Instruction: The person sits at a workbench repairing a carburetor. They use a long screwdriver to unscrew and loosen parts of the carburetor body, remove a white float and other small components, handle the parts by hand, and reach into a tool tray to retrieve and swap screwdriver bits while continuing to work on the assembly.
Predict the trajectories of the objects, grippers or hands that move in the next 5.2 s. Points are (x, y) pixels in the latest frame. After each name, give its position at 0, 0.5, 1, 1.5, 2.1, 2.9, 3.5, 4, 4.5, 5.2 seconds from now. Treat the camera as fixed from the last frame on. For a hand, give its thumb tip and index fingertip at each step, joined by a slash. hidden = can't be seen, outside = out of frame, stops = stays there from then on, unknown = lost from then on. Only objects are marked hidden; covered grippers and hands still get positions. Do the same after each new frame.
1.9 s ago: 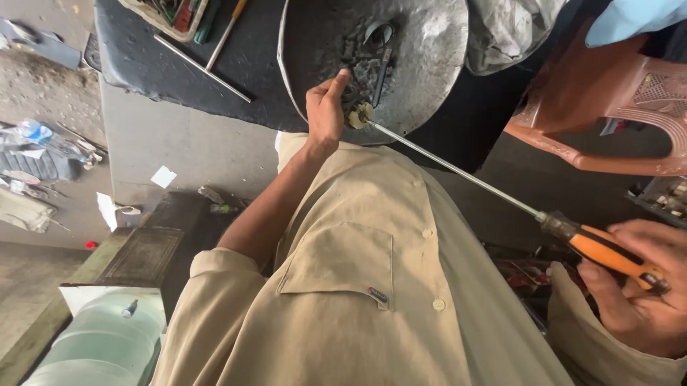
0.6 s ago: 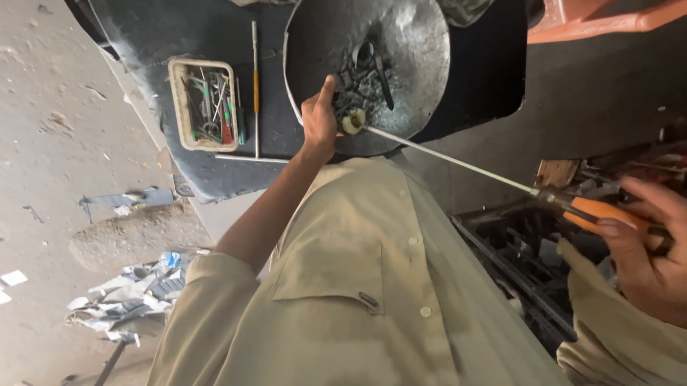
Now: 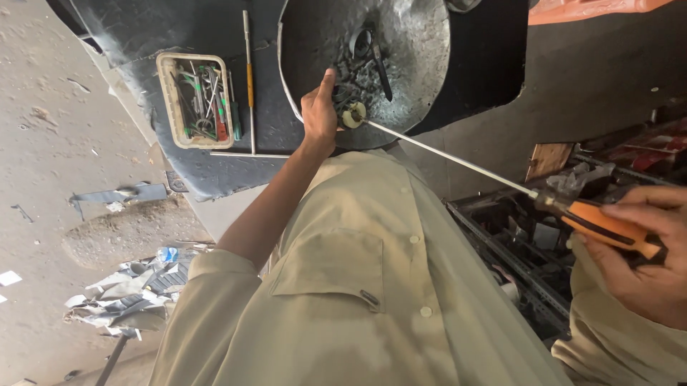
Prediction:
long orange-handled screwdriver: (513, 186) (520, 178) (521, 178) (515, 168) (515, 163) (506, 159) (510, 160) (507, 160) (513, 154) (522, 152)
left hand: (329, 69)/(341, 97) (327, 71)/(343, 93) (330, 66)/(346, 90) (325, 66)/(343, 85) (324, 65)/(344, 82) (321, 62)/(340, 83) (326, 62)/(344, 82) (325, 62)/(344, 82) (325, 59)/(346, 77) (327, 58)/(345, 73)
right hand: (588, 228)/(623, 196) (594, 215)/(639, 190) (610, 219)/(641, 181) (603, 210)/(638, 174) (594, 206)/(645, 159) (581, 202)/(620, 154) (616, 208)/(632, 161) (601, 203)/(608, 166) (590, 195)/(632, 155) (607, 192)/(646, 152)

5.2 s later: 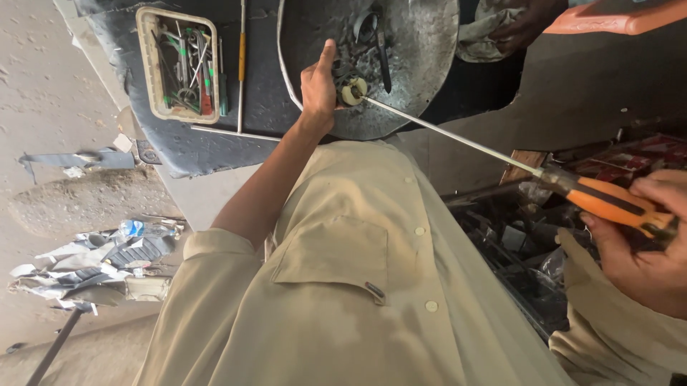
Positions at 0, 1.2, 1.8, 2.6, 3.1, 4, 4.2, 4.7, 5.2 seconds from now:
long orange-handled screwdriver: (518, 164) (509, 168) (502, 163) (514, 156) (549, 140) (587, 88) (586, 83) (583, 88) (564, 79)
carburetor with white float: (350, 87) (346, 87) (344, 86) (347, 88) (361, 89) (382, 84) (381, 81) (381, 82) (375, 80)
left hand: (329, 42)/(345, 60) (324, 42)/(342, 67) (322, 42)/(341, 59) (324, 45)/(343, 69) (335, 50)/(355, 70) (348, 57)/(373, 62) (350, 54)/(374, 63) (348, 56)/(373, 63) (343, 54)/(367, 61)
right hand: (594, 212)/(637, 179) (581, 222)/(612, 191) (609, 213)/(623, 181) (596, 204)/(626, 167) (640, 178)/(672, 143) (685, 117)/outside outside (686, 103)/outside (672, 102)/outside

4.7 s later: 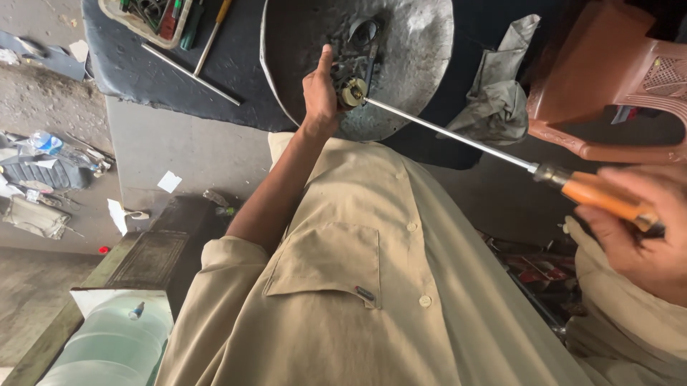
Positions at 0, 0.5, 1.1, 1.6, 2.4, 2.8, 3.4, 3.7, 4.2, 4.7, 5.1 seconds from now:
long orange-handled screwdriver: (513, 160) (502, 148) (450, 114) hidden hidden hidden hidden hidden (432, 111) (433, 106) (447, 153)
carburetor with white float: (350, 88) (345, 84) (344, 81) (352, 78) (352, 72) (329, 79) (323, 86) (325, 84) (332, 87) (334, 92) (321, 82)
small metal screw: hidden hidden hidden hidden (373, 75) (395, 65) (364, 42) (367, 45) hidden hidden hidden
left hand: (326, 47)/(349, 68) (322, 43)/(345, 63) (321, 42)/(346, 65) (319, 42)/(348, 56) (318, 33)/(345, 53) (293, 44)/(321, 58) (287, 53)/(318, 68) (290, 51)/(323, 67) (298, 44)/(332, 63) (310, 47)/(337, 72) (313, 35)/(325, 55)
right hand: (588, 204)/(618, 172) (578, 201)/(599, 174) (450, 148)/(460, 139) (391, 89)/(394, 86) (382, 77)/(383, 69) (402, 73)/(402, 66) (369, 47)/(371, 41) (370, 47)/(371, 42) (433, 120)/(445, 116) (420, 162)/(423, 158) (444, 216)/(424, 219)

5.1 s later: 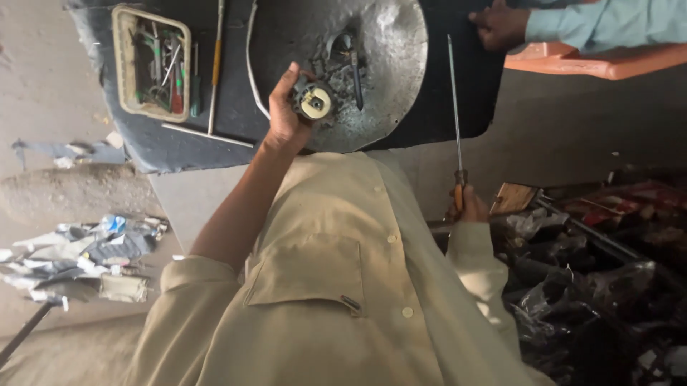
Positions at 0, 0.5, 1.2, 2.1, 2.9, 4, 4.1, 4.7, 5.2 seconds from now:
long orange-handled screwdriver: (456, 125) (409, 192) (426, 189) (417, 180) (408, 177) (397, 177) (398, 175) (414, 180) (424, 179)
carburetor with white float: (313, 102) (307, 91) (313, 92) (313, 89) (307, 88) (309, 97) (307, 97) stops
right hand: (471, 187)/(453, 195) (460, 257)/(477, 238) (477, 252)/(484, 237) (471, 241)/(476, 226) (461, 238)/(464, 212) (449, 237)/(455, 207) (448, 234)/(463, 207) (466, 230)/(493, 207) (481, 229)/(505, 201)

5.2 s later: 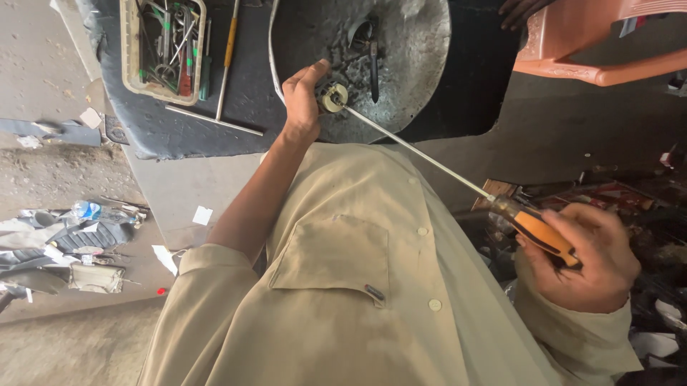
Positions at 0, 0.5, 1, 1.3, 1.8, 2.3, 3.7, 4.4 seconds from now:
long orange-handled screwdriver: (463, 180) (463, 180) (464, 177) (464, 174) (469, 177) (471, 177) (477, 174) (475, 183)
right hand: (520, 233)/(550, 206) (520, 230)/(544, 210) (527, 233)/(553, 201) (530, 221)/(558, 189) (536, 218)/(564, 188) (538, 229)/(564, 191) (536, 225)/(577, 189) (546, 236)/(563, 196)

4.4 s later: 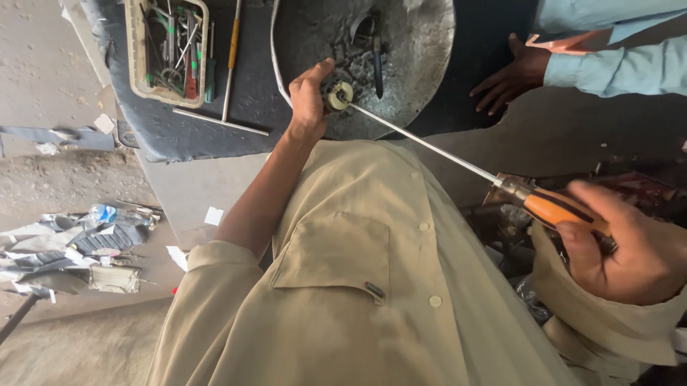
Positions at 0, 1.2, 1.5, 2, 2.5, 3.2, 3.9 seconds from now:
long orange-handled screwdriver: (482, 174) (529, 148) (544, 148) (527, 132) (541, 18) (476, 23) (476, 23)
carburetor with white float: (337, 93) (353, 102) (356, 104) (351, 92) (357, 86) (384, 91) (382, 86)
left hand: (326, 62)/(338, 69) (334, 75)/(343, 82) (337, 79)/(347, 82) (331, 66)/(341, 69) (332, 64)/(356, 71) (371, 71)/(374, 68) (374, 68)/(372, 68)
right hand: (557, 227)/(575, 184) (625, 187)/(651, 151) (609, 192)/(661, 136) (602, 171)/(621, 117) (538, 106)/(543, 85) (436, 107)/(435, 100) (408, 99)/(410, 93)

